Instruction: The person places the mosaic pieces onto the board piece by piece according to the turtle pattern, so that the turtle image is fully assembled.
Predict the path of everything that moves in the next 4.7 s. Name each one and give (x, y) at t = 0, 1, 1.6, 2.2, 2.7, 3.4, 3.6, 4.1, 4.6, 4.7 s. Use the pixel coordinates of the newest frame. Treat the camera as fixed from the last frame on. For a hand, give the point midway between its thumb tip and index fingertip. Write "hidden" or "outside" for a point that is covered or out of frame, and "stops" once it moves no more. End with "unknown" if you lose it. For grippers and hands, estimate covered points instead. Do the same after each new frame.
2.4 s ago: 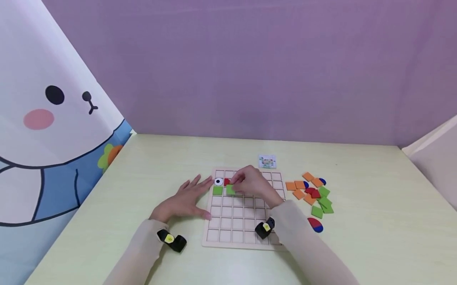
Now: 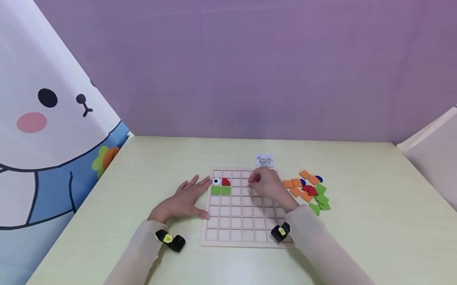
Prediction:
red quarter-circle tile: (313, 192) (313, 192) (313, 192) (313, 192) (306, 195) (299, 189) (293, 189) (282, 188) (270, 190) (267, 190)
right hand: (247, 185) (285, 189) (303, 191) (308, 197) (305, 199) (295, 192) (290, 191) (279, 190) (268, 190) (266, 190)

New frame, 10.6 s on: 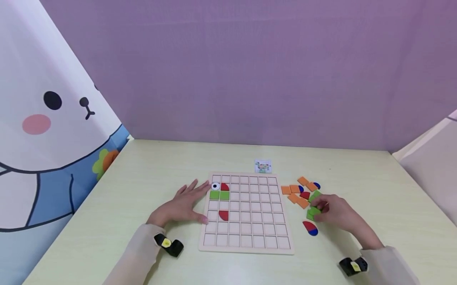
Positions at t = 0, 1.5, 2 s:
green square tile: (315, 211) (287, 203) (276, 204)
right hand: (311, 215) (286, 203) (273, 202)

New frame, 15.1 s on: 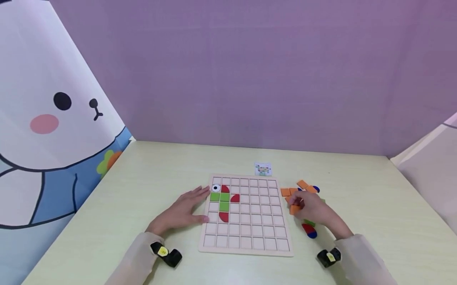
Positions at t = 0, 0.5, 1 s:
orange square tile: (294, 209) (283, 204) (271, 200)
right hand: (291, 212) (282, 204) (270, 199)

